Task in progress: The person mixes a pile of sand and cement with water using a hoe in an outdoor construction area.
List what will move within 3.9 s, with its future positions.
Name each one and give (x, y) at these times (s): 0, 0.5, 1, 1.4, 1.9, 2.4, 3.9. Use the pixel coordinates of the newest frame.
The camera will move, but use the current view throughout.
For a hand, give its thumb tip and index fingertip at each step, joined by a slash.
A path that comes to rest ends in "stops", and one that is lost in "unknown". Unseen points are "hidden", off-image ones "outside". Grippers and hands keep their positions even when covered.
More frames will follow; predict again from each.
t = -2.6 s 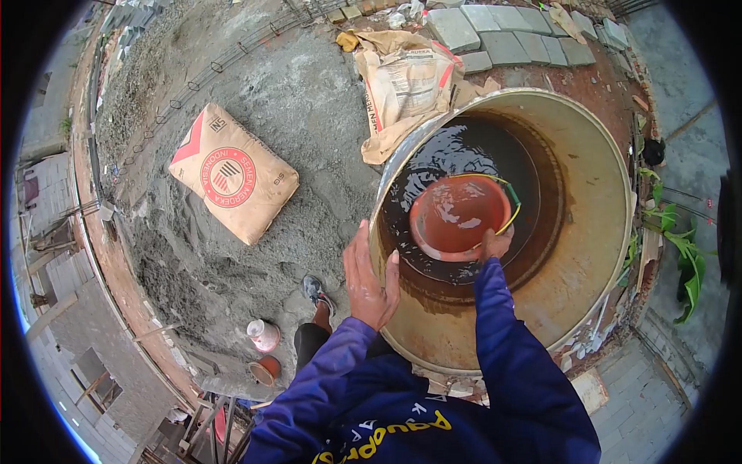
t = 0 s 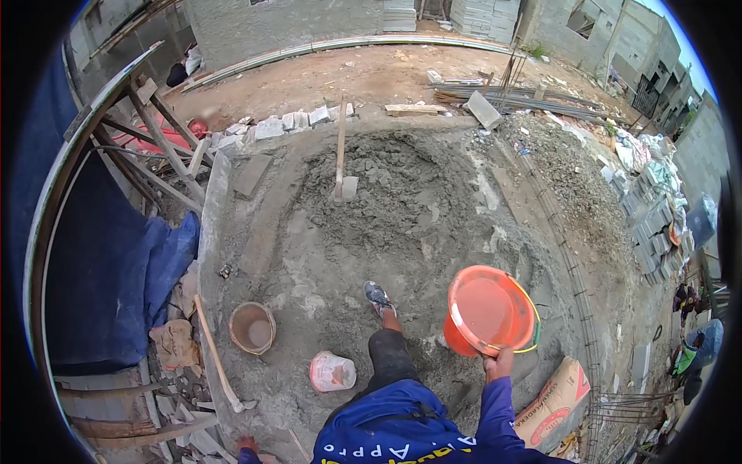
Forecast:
orange plastic bucket with yellow handle: (489, 311) (447, 188) (414, 118) (404, 99) (408, 68) (498, 130) hidden

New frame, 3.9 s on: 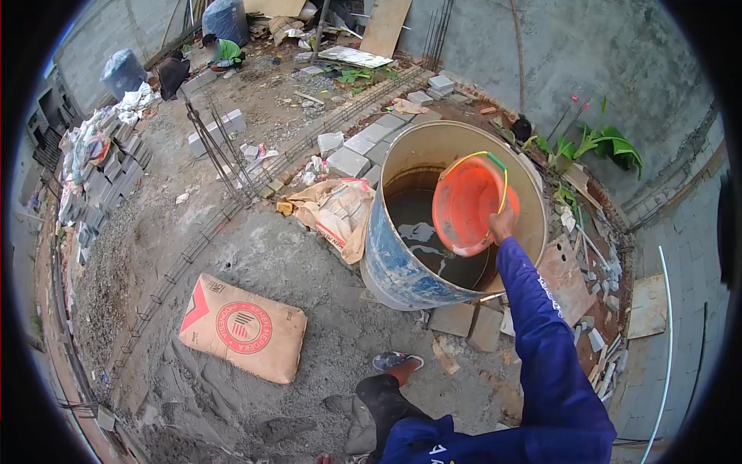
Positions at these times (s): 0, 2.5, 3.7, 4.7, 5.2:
orange plastic bucket with yellow handle: (474, 205) hidden hidden outside outside
left hand: (319, 450)/(318, 446) outside unknown

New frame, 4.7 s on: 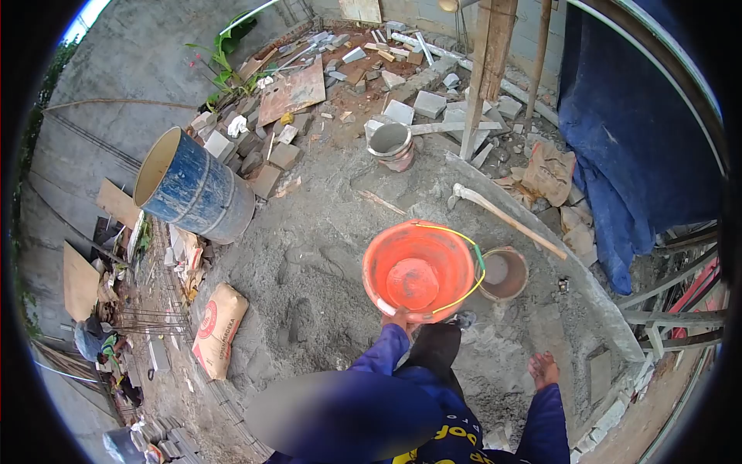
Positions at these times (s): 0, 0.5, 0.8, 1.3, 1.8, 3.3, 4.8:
orange plastic bucket with yellow handle: (419, 271) (198, 255) hidden hidden hidden hidden hidden
left hand: (406, 307)/(400, 300) (228, 304)/(226, 298) unknown
right hand: (549, 353)/(545, 352) (486, 396)/(483, 394) unknown

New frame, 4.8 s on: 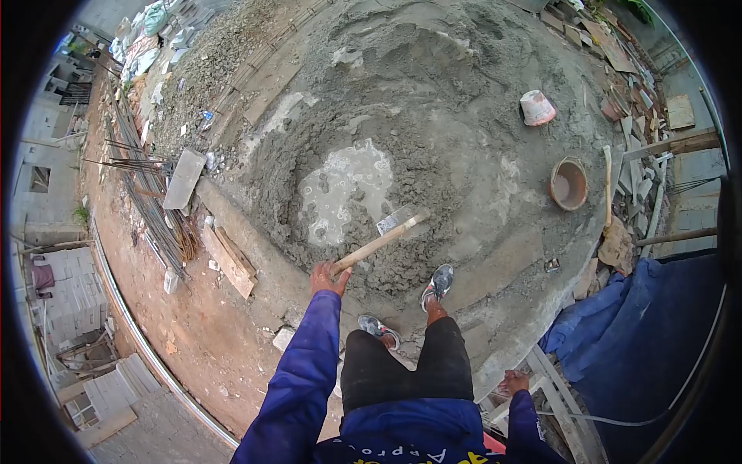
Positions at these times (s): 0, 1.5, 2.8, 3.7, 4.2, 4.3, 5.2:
hoe with long wooden handle: (377, 242) (395, 269) (387, 245) (418, 263) (339, 236) (335, 245) (378, 279)
left hand: (348, 272)/(331, 262) (357, 308)/(352, 312) (351, 283)/(344, 289) (346, 321)/(343, 321) (313, 285)/(308, 290) (314, 289)/(308, 295) (348, 333)/(348, 333)
right hand: (507, 374)/(505, 372) (359, 244)/(365, 245) (353, 222)/(357, 225) (358, 243)/(361, 243) (298, 222)/(304, 221) (296, 230)/(303, 229) (330, 262)/(334, 260)

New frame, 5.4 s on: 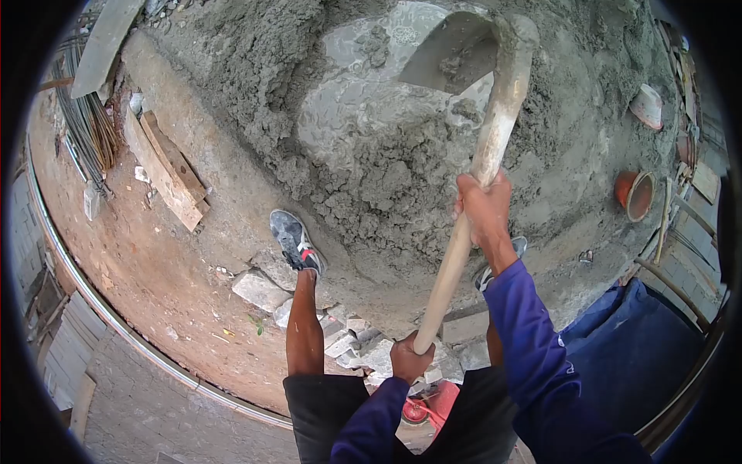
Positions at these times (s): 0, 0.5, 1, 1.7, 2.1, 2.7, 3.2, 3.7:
hoe with long wooden handle: (482, 174) (432, 255) (381, 256) (465, 213) (423, 270) (416, 272) (368, 238) (469, 205)
left hand: (433, 345)/(428, 338) (434, 378)/(414, 376) (321, 380)/(302, 365) (413, 359)/(400, 356) (420, 397)/(404, 399) (408, 406)/(381, 396) (222, 317)/(216, 310) (440, 337)/(424, 336)
right hand: (457, 178)/(463, 173) (426, 227)/(427, 232) (390, 225)/(390, 227) (453, 206)/(458, 208) (415, 256)/(419, 256) (410, 251)/(411, 255) (352, 227)/(361, 229) (465, 188)/(472, 189)

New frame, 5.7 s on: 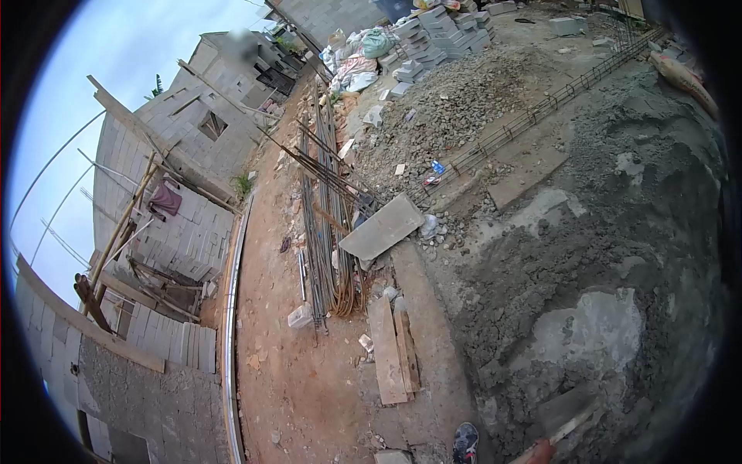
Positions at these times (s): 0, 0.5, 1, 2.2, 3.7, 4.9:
hoe with long wooden handle: hidden hidden (556, 441) (571, 437) (509, 437) (523, 379)

